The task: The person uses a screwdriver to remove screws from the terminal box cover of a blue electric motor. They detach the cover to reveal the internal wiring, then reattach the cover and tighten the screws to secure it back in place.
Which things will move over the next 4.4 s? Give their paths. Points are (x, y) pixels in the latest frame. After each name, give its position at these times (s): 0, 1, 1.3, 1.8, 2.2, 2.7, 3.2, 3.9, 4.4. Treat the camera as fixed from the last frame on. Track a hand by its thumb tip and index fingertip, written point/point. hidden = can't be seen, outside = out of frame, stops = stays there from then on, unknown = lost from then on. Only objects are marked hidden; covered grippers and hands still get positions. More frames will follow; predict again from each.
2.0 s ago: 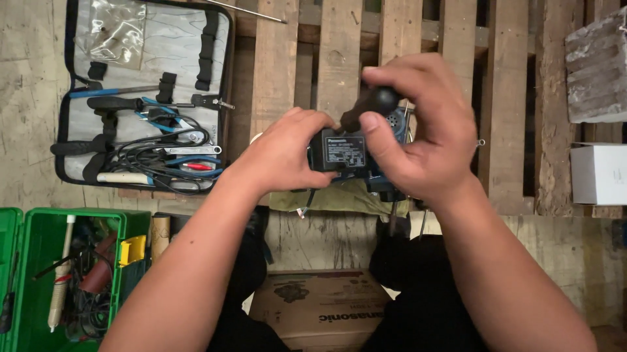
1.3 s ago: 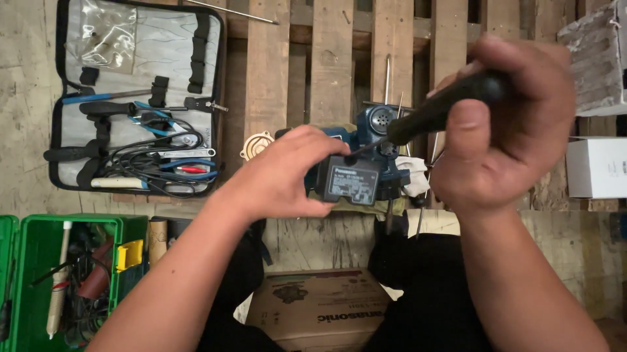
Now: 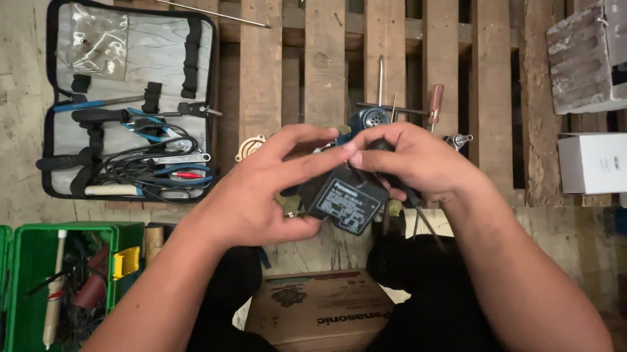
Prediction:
black terminal box cover: (342, 198) (313, 157) (316, 157) (393, 108) (417, 97) (420, 99) (416, 99) (396, 138) (347, 187)
black-handled screwdriver: (411, 196) hidden hidden (426, 180) (436, 171) (440, 172) (435, 171) (440, 187) (430, 232)
left hand: (318, 219)/(349, 153) (262, 119)/(323, 124) (255, 125)/(330, 123) (290, 113)/(293, 126) (301, 146)/(304, 142) (306, 144)/(305, 145) (311, 137)/(306, 142) (299, 149)/(306, 145) (351, 230)/(335, 157)
right hand: (351, 162)/(343, 166) (312, 186)/(320, 165) (320, 185)/(327, 168) (434, 80)/(434, 87) (452, 66)/(453, 77) (453, 67)/(456, 78) (448, 68)/(449, 78) (418, 103)/(415, 105) (386, 156)/(370, 145)

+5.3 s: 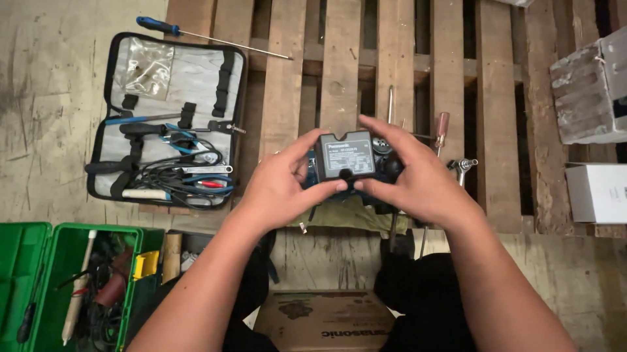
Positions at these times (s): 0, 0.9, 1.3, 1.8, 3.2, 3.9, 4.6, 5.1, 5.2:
black terminal box cover: (345, 157) (357, 160) (410, 126) (403, 141) (372, 154) (360, 153) (362, 150) (370, 144) (370, 142)
black-handled screwdriver: (394, 186) (419, 209) (439, 190) (439, 202) (422, 171) (413, 175) (413, 170) (424, 168) (424, 167)
short black power cable: (311, 216) (311, 216) (313, 209) (310, 207) (307, 205) (304, 197) (309, 210) (307, 206) (305, 203)
left hand: (341, 185)/(331, 135) (331, 183)/(329, 161) (317, 226)/(302, 229) (296, 225)/(296, 233) (286, 225)/(281, 229) (277, 208)/(274, 208) (297, 234)/(291, 227) (284, 233)/(278, 232) (279, 225)/(275, 223)
right hand: (362, 187)/(361, 118) (376, 153)/(369, 146) (442, 122)/(423, 127) (424, 136)/(409, 125) (389, 166)/(392, 129) (381, 187)/(379, 131) (380, 179)/(381, 125) (389, 174)/(397, 122) (388, 172)/(397, 120)

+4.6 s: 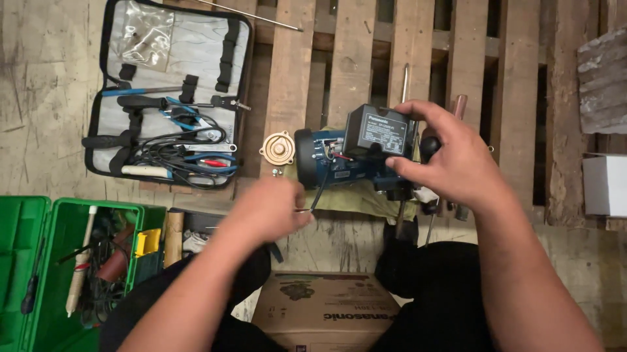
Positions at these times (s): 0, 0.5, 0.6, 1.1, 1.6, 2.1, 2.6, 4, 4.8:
black terminal box cover: (378, 134) (388, 128) (388, 126) (384, 122) (357, 145) (346, 154) (344, 156) stops
black-handled screwdriver: (432, 158) (445, 156) (445, 155) (443, 154) (405, 155) (433, 179) (458, 202) (436, 209) (435, 209)
short black power cable: (317, 196) (315, 192) (313, 188) (313, 188) (313, 204) (313, 204) (313, 204) (326, 186) (326, 188)
left hand: (304, 221)/(298, 213) (290, 218)/(284, 217) (286, 211)/(281, 208) (286, 210)/(282, 211) (308, 167)/(311, 143) (318, 180)/(321, 154) (324, 177)/(313, 138) (322, 188)/(313, 193) (325, 192)/(319, 191)
right hand: (395, 166)/(400, 108) (406, 161)/(418, 105) (405, 159)/(419, 103) (401, 155)/(412, 101) (377, 175)/(376, 121) (365, 179)/(361, 128) (365, 174)/(357, 133) (358, 175)/(352, 135) (355, 177)/(352, 139)

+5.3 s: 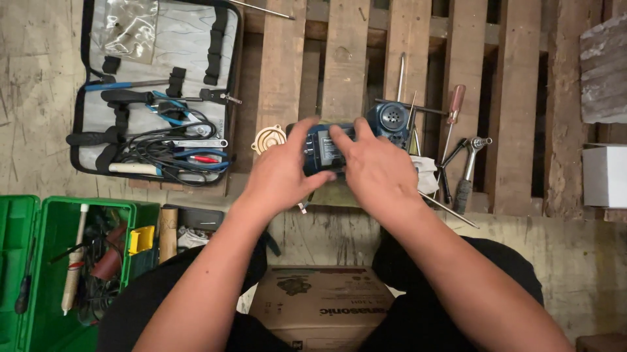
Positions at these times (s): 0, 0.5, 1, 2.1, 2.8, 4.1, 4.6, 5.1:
black terminal box cover: (332, 148) (336, 148) (333, 148) (339, 147) (335, 147) (333, 147) (335, 145) (341, 132)
black-handled screwdriver: (427, 198) (440, 202) (455, 206) (436, 140) (459, 203) (465, 211) hidden hidden
left hand: (326, 177)/(313, 124) (322, 174)/(322, 126) (316, 175)/(318, 128) (320, 177)/(314, 128) (292, 134)/(303, 110) (327, 161)/(325, 132) (329, 158)/(325, 131) (278, 98)/(318, 88)
right hand: (351, 169)/(338, 136) (359, 161)/(349, 128) (354, 165)/(340, 137) (402, 110)/(400, 88) (357, 159)/(349, 129) (360, 159)/(350, 139) (358, 157)/(352, 129) (367, 127)/(361, 114)

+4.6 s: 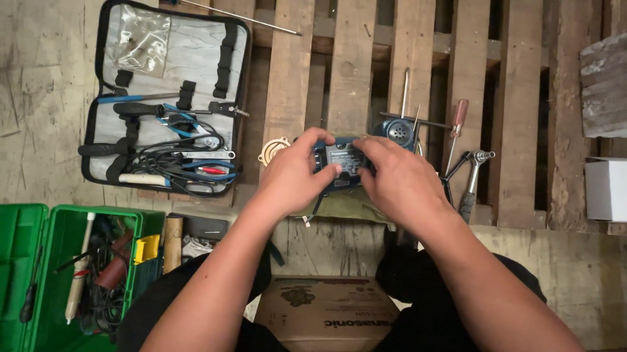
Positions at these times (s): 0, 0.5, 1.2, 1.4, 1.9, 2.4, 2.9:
black-handled screwdriver: hidden hidden hidden hidden hidden (401, 194) (493, 155)
small silver screw: hidden (304, 163) (327, 183) (329, 185) hidden hidden hidden
small silver screw: hidden (312, 148) hidden hidden hidden hidden (373, 175)
left hand: (336, 172)/(332, 146) (288, 116)/(327, 106) (315, 136)/(360, 118) (318, 141)/(356, 124) (349, 160)/(363, 157) (367, 177)/(371, 175) (362, 171)/(353, 176)
right hand: (364, 171)/(358, 144) (374, 145)/(369, 132) (336, 179)/(336, 171) (337, 181)/(341, 171) (372, 173)/(376, 171) (374, 188)/(372, 180) (552, 140)/(607, 116)

